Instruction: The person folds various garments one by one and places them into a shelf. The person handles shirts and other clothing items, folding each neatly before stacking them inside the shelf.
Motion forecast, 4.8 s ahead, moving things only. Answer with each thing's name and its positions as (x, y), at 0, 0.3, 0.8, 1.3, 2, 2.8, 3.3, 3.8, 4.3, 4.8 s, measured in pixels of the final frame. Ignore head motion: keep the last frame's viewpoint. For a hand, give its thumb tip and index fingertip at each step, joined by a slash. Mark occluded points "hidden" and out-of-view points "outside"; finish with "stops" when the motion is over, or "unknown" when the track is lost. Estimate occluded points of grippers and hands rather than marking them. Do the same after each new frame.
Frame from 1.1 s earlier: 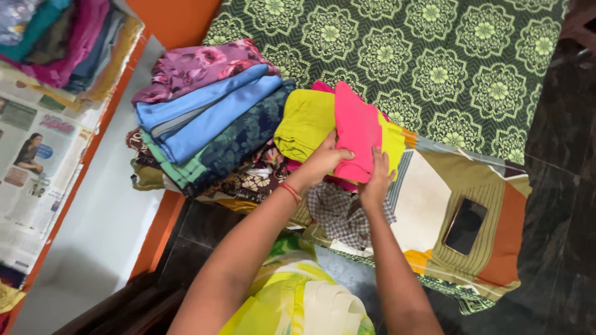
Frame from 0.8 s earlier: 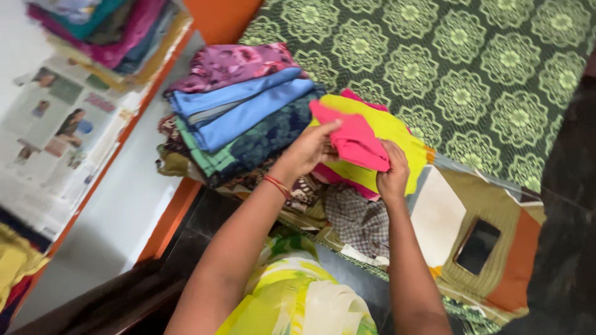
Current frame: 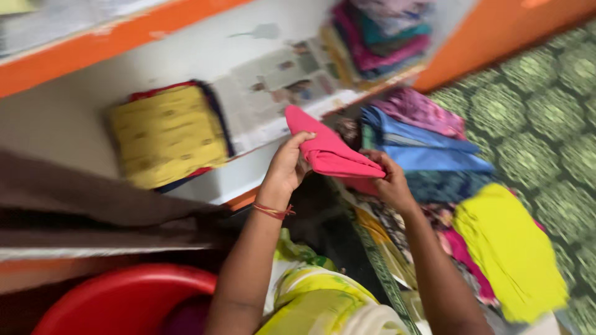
folded coral-pink garment: (331, 152) (249, 148) (179, 136) (199, 151) (183, 125) (183, 125) hidden hidden hidden hidden
lime-yellow garment: (509, 249) (509, 249) (509, 249) (509, 249) (509, 249) (515, 222) (523, 225) (528, 227) (522, 217) (566, 232)
left hand: (311, 134)/(315, 133) (205, 140)/(208, 137) (126, 140)/(126, 131) (182, 163)/(167, 152) (267, 170)/(264, 153) (433, 225)/(439, 211) (460, 201)/(452, 190) (504, 222)/(504, 212) (465, 205)/(453, 187) (511, 217)/(504, 208)
right hand: (371, 178)/(369, 163) (287, 163)/(279, 144) (200, 109)/(174, 103) (214, 166)/(197, 149) (271, 174)/(264, 164) (473, 241)/(485, 233) (476, 238)/(503, 227) (477, 234)/(503, 226) (567, 235)/(558, 226) outside/(591, 238)

